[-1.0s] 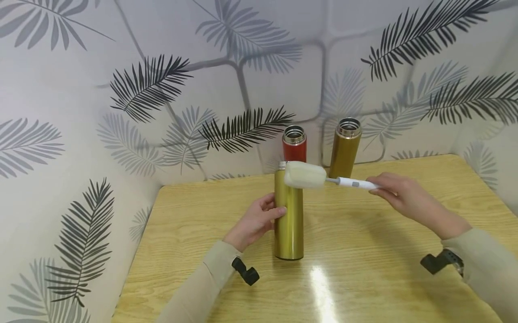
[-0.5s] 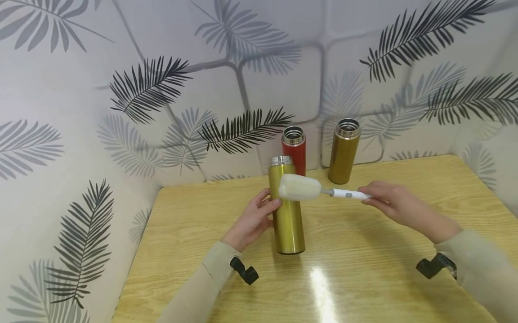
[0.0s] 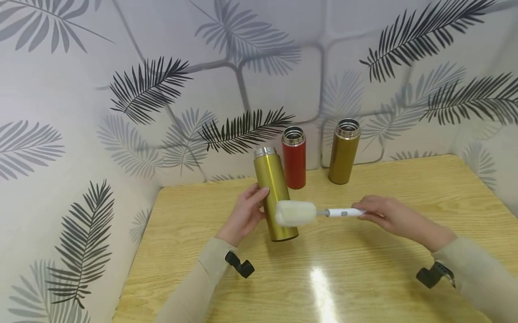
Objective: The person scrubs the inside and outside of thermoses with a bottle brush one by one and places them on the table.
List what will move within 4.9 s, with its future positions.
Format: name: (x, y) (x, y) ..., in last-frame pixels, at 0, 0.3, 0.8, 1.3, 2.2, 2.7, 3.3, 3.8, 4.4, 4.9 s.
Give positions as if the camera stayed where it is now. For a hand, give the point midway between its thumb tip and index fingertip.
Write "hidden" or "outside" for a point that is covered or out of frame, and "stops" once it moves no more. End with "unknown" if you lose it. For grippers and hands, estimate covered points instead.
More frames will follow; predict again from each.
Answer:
gold thermos: (276, 195) (268, 189) (282, 198) (285, 206) (282, 200) (271, 186) (276, 189) (285, 200) (285, 204) (278, 194)
white sponge bottle brush: (332, 213) (334, 220) (336, 204) (339, 187) (335, 194) (333, 214) (336, 207) (338, 191) (340, 183) (335, 206)
left hand: (270, 183) (265, 180) (272, 187) (277, 193) (278, 190) (268, 180) (270, 183) (275, 191) (281, 194) (272, 186)
right hand: (350, 211) (350, 216) (354, 204) (357, 191) (353, 197) (351, 211) (352, 204) (357, 192) (360, 189) (351, 205)

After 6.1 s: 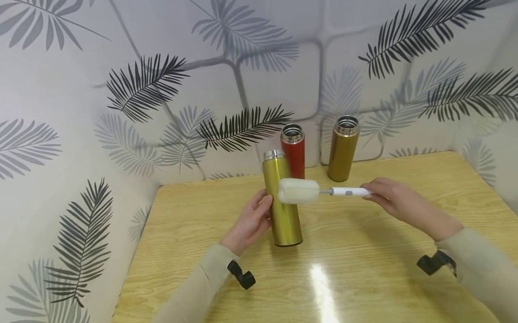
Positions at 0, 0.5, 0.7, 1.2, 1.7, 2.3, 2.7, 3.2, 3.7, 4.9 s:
gold thermos: (282, 198) (284, 205) (284, 204) (278, 194) (269, 185) (279, 194) (281, 201) (283, 199) (273, 189) (281, 200)
white sponge bottle brush: (336, 191) (338, 179) (337, 179) (333, 200) (332, 215) (334, 195) (337, 183) (338, 181) (334, 206) (337, 186)
left hand: (274, 189) (282, 194) (281, 193) (274, 186) (264, 178) (272, 186) (280, 192) (278, 191) (269, 183) (279, 193)
right hand: (354, 193) (356, 184) (358, 187) (351, 203) (351, 211) (353, 195) (357, 187) (355, 187) (353, 207) (354, 189)

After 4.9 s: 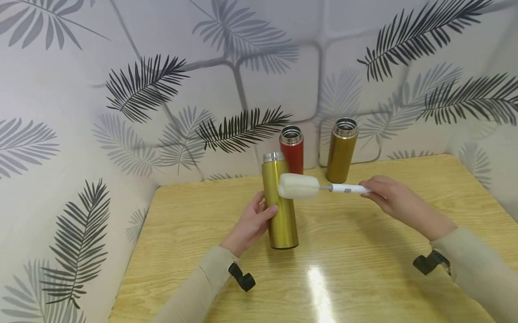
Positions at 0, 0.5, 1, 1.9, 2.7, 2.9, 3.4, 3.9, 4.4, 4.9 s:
gold thermos: (280, 201) (281, 201) (276, 194) (273, 190) (281, 204) (281, 203) (278, 200) (270, 190) (274, 194) (281, 204)
white sponge bottle brush: (336, 188) (337, 178) (334, 196) (334, 203) (337, 180) (336, 178) (333, 198) (332, 218) (332, 214) (335, 190)
left hand: (278, 195) (277, 194) (271, 188) (268, 187) (280, 196) (278, 195) (275, 192) (267, 185) (268, 188) (277, 195)
right hand: (352, 190) (357, 185) (352, 198) (349, 201) (357, 186) (356, 184) (350, 201) (348, 214) (348, 208) (350, 192)

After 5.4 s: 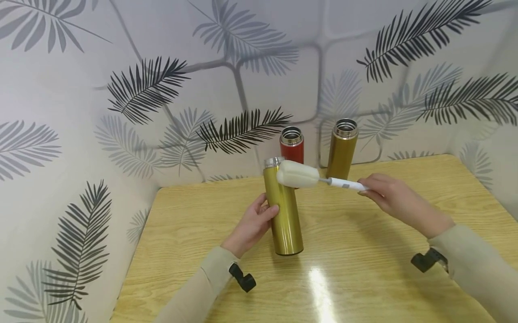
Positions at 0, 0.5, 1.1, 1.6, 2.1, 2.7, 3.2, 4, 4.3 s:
gold thermos: (283, 206) (278, 197) (266, 188) (251, 180) (259, 181) stops
white sponge bottle brush: (335, 182) (331, 206) (333, 223) (332, 216) (324, 206) (323, 210) (323, 209) (326, 201) (327, 202)
left hand: (280, 195) (273, 189) (264, 182) (253, 178) (261, 180) stops
right hand: (352, 189) (348, 209) (349, 219) (354, 213) (345, 205) (343, 206) (341, 203) stops

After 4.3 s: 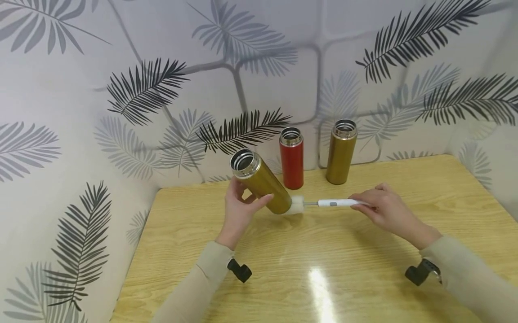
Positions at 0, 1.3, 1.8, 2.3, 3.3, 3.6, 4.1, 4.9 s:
gold thermos: (261, 182) (178, 182) (170, 183) stops
white sponge bottle brush: (326, 203) (344, 214) (343, 216) (343, 213) (361, 206) (364, 206) (371, 208) (378, 205)
left hand: (263, 180) (186, 181) (179, 181) (173, 183) (239, 190) (257, 191) (272, 190) (285, 160)
right hand: (344, 202) (364, 211) (364, 212) (365, 210) (386, 194) (389, 192) (392, 187) (393, 177)

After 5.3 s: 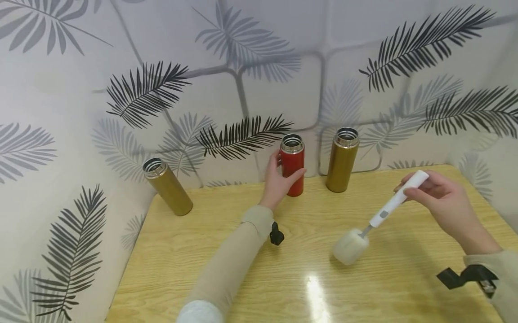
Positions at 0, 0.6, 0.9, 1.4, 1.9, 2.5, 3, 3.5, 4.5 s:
white sponge bottle brush: (380, 217) (381, 217) (383, 215) (385, 215) (383, 207) (393, 153) (363, 153) (355, 154) (360, 157)
red thermos: (293, 166) (297, 171) (302, 179) (294, 199) (296, 211) stops
left hand: (292, 158) (297, 162) (301, 170) (296, 190) (295, 201) (296, 201) (296, 202) (298, 199) (304, 200)
right hand: (392, 186) (393, 186) (395, 184) (397, 183) (398, 177) (428, 136) (394, 133) (381, 130) (378, 135)

